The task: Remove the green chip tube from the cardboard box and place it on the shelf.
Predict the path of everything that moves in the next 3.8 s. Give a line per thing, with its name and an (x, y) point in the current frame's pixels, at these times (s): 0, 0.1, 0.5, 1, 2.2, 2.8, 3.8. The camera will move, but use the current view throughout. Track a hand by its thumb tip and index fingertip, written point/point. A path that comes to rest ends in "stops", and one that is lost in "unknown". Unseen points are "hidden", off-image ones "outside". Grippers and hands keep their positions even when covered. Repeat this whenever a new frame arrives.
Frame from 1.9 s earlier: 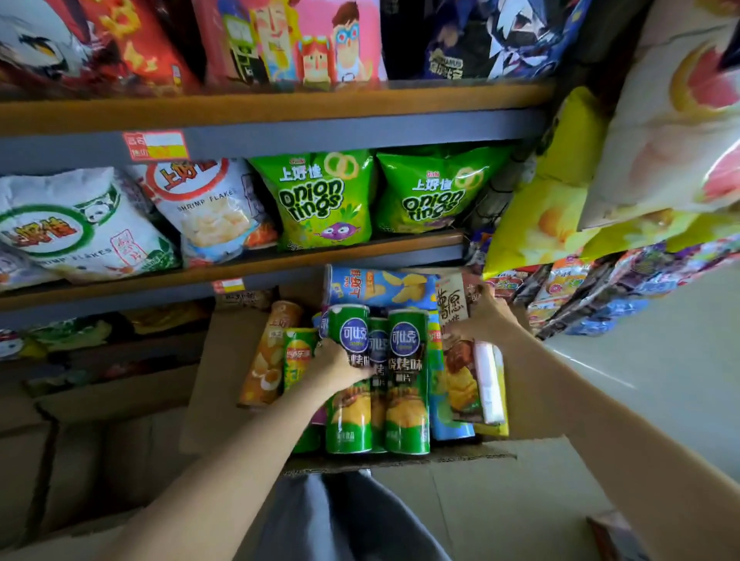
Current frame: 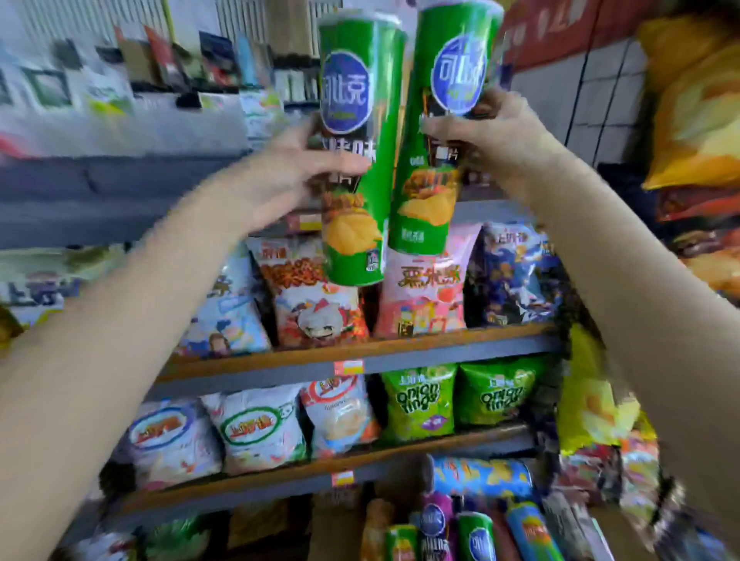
green Copico chip tube: hidden (333, 97) (316, 113) (325, 116) (421, 97) (467, 116) (551, 108)
green Copico chip tube: (442, 127) (426, 75) (371, 113) (373, 115) (480, 89) (524, 115) (515, 123)
right hand: (411, 133)/(427, 114) (387, 80)/(415, 66) (348, 100)/(380, 86) (353, 149)/(390, 124) (456, 132)/(490, 113) (503, 148)/(518, 141) (552, 135)/(562, 115)

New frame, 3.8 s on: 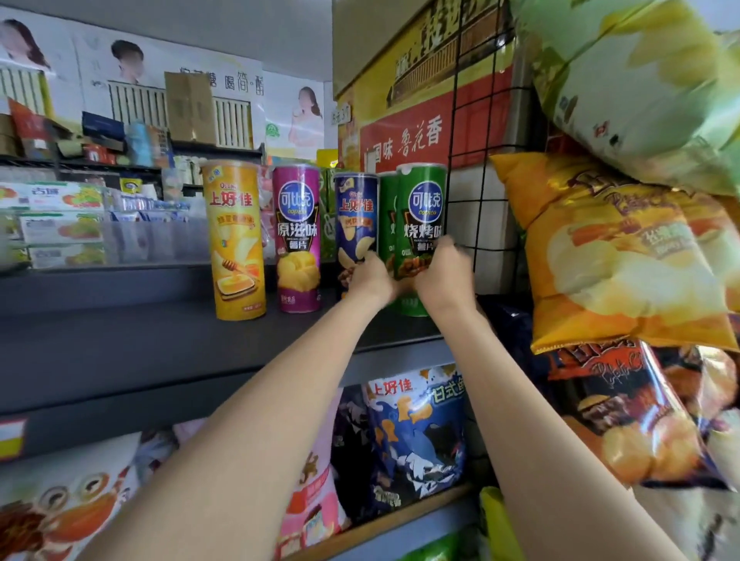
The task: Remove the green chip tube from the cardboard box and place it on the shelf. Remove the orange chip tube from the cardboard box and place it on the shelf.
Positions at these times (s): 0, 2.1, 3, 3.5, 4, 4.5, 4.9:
green Copico chip tube: hidden (74, 209) (159, 253) stops
left hand: (413, 278)/(378, 254) (46, 261)/(36, 229) outside/(123, 533) outside outside outside outside
right hand: (424, 271)/(433, 248) (27, 324)/(111, 276) (151, 419)/(160, 408) outside outside outside outside

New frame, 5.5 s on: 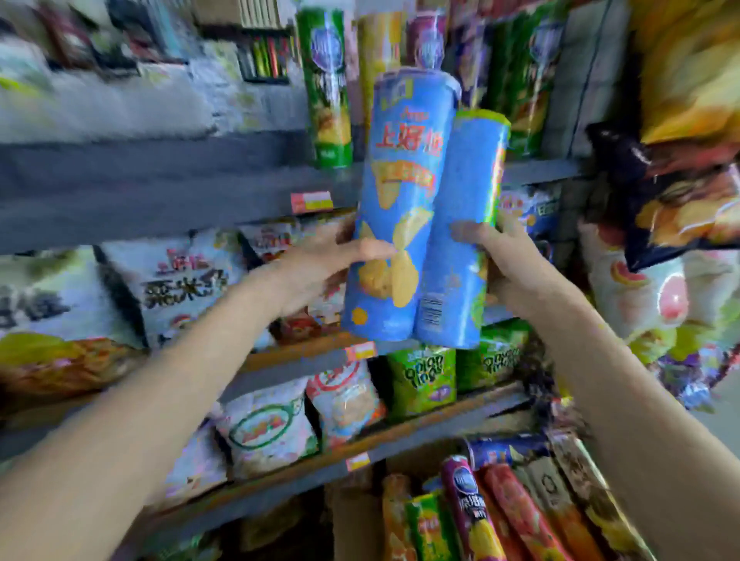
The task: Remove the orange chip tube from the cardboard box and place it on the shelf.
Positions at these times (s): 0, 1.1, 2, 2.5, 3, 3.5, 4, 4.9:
light blue Oishi chip tube: (400, 205) (217, 87) (208, 94) stops
blue Lay's lime chip tube: (465, 229) (269, 83) (263, 90) stops
purple Copico chip tube: (472, 511) (472, 511) (472, 511) (472, 511) (472, 511) (471, 505) (485, 403) (359, 57)
pink Oishi chip tube: (523, 512) (523, 512) (523, 512) (523, 512) (522, 511) (523, 492) (519, 401) (476, 35)
left hand: (397, 276)/(403, 249) (246, 122)/(233, 100) (273, 170)/(268, 141) (399, 478)/(397, 459) (437, 506)/(433, 500) (497, 518)/(453, 516) (487, 455)/(487, 406) (394, 95)/(344, 58)
right hand: (449, 237)/(443, 212) (257, 122)/(292, 96) (361, 142)/(365, 148) (460, 479)/(488, 483) (499, 493)/(520, 468) (519, 509)/(526, 492) (532, 424)/(492, 409) (441, 65)/(463, 46)

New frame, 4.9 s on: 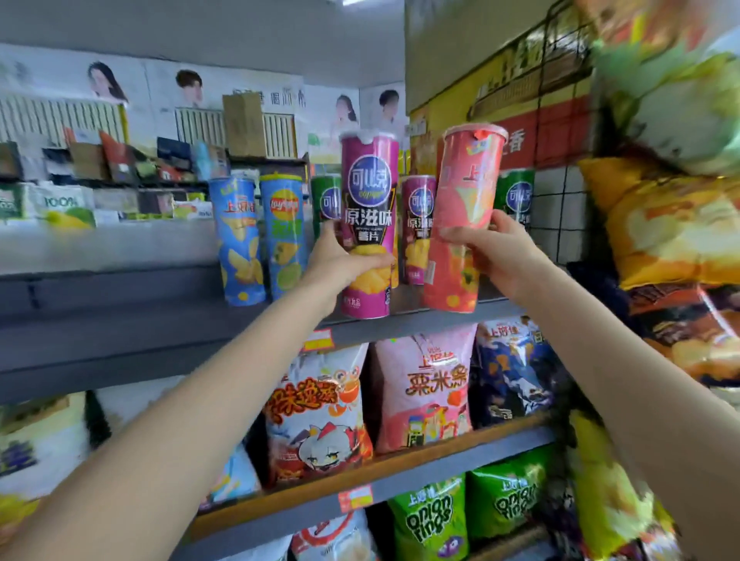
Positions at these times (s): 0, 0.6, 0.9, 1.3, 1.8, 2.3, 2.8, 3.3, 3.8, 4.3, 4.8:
purple Copico chip tube: (368, 226) (441, 232) (445, 228) stops
pink Oishi chip tube: (465, 219) (510, 221) (501, 222) (419, 217) (397, 231) stops
left hand: (397, 258)/(354, 225) (467, 243)/(419, 226) (465, 233)/(414, 219) (406, 243)/(394, 227) (411, 277)/(378, 254) (445, 359)/(448, 338) outside outside outside outside outside
right hand: (437, 239)/(454, 220) (483, 233)/(503, 216) (476, 229)/(498, 214) (398, 230)/(429, 201) (396, 242)/(422, 222) (486, 360)/(478, 335) outside outside outside outside outside

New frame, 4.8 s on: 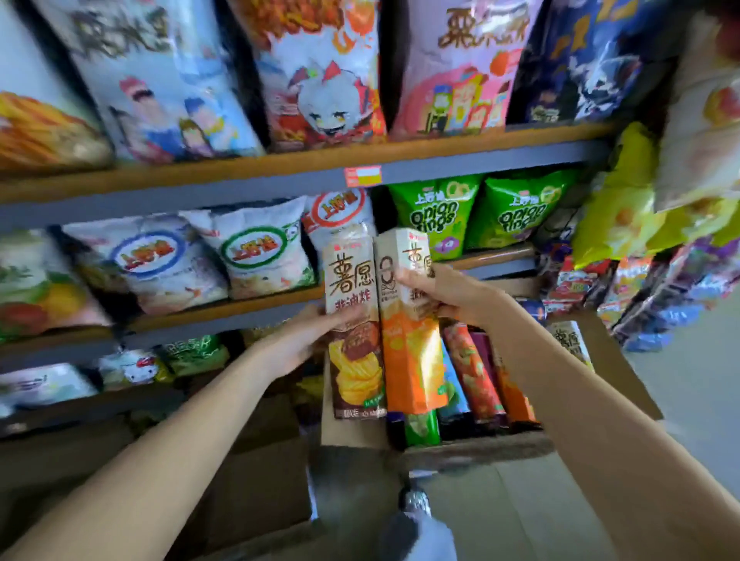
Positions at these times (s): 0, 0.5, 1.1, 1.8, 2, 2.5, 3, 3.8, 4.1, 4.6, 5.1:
brown and white chip box: (354, 327) hidden hidden hidden hidden hidden outside hidden hidden hidden hidden
yellow and white chip box: (571, 345) (571, 345) (571, 345) (571, 345) (571, 345) (571, 345) (571, 345) (571, 345) (571, 345) (571, 345) (572, 365)
left hand: (377, 312)/(370, 304) outside unknown
right hand: (391, 270)/(406, 284) outside unknown

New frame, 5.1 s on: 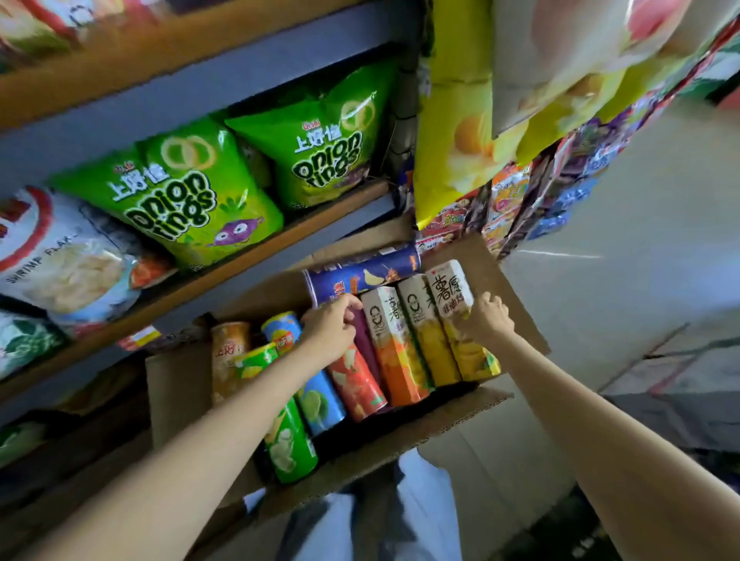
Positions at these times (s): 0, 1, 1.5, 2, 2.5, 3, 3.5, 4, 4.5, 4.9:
orange and white chip box: (395, 346) (401, 342) (310, 380) hidden hidden hidden hidden hidden hidden hidden
yellow and white chip box: (462, 320) (316, 353) (246, 394) hidden hidden hidden hidden hidden hidden hidden
left hand: (343, 325)/(356, 307) (331, 348)/(313, 344) (237, 413)/(239, 391) unknown
right hand: (455, 312)/(485, 295) (387, 349)/(400, 341) (278, 370)/(287, 373) unknown

